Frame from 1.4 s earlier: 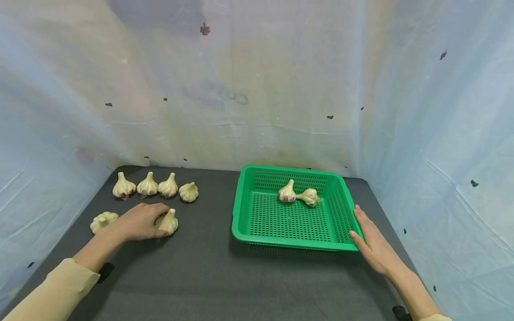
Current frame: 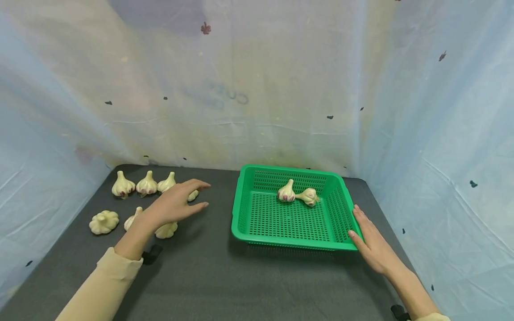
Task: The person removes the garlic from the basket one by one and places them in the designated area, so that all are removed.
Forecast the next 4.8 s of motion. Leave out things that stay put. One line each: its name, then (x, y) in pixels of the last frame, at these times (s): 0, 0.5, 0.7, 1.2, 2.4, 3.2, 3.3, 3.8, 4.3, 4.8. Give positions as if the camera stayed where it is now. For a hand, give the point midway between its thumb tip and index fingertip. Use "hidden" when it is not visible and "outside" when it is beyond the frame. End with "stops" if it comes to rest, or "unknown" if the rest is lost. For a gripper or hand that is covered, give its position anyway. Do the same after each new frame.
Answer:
purple-streaked white garlic bulb: (286, 193) (286, 193) (286, 193) (286, 193) (287, 192) (288, 195) (289, 195) (294, 190) (300, 179) (296, 174)
left hand: (205, 197) (237, 180) (251, 173) (286, 169) (289, 188) (288, 195) (289, 194) (295, 190) (301, 179) (297, 174)

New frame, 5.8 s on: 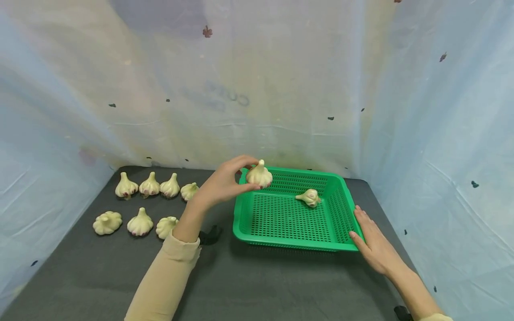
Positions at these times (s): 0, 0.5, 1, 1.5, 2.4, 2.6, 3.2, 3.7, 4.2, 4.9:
purple-streaked white garlic bulb: (259, 176) (226, 189) (201, 206) (194, 222) (191, 231) stops
left hand: (257, 178) (223, 191) (198, 207) (191, 223) (190, 230) (192, 229) (216, 213) (246, 195) (283, 179) (312, 178)

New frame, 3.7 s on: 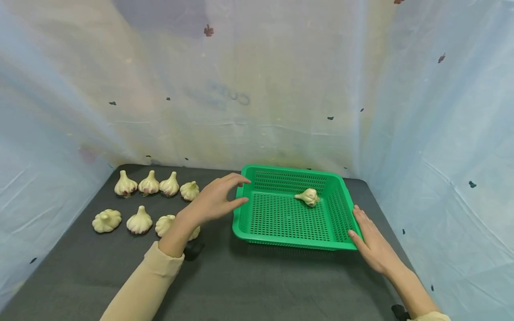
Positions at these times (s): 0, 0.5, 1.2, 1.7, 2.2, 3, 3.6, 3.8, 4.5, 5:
white garlic bulb with roots: (308, 197) (308, 197) (308, 197) (311, 197) (311, 198) (312, 195) (314, 183) (312, 179) (287, 166) (262, 160)
left hand: (246, 194) (283, 178) (312, 178) (311, 195) (314, 200) (315, 195) (317, 183) (315, 178) (290, 166) (265, 160)

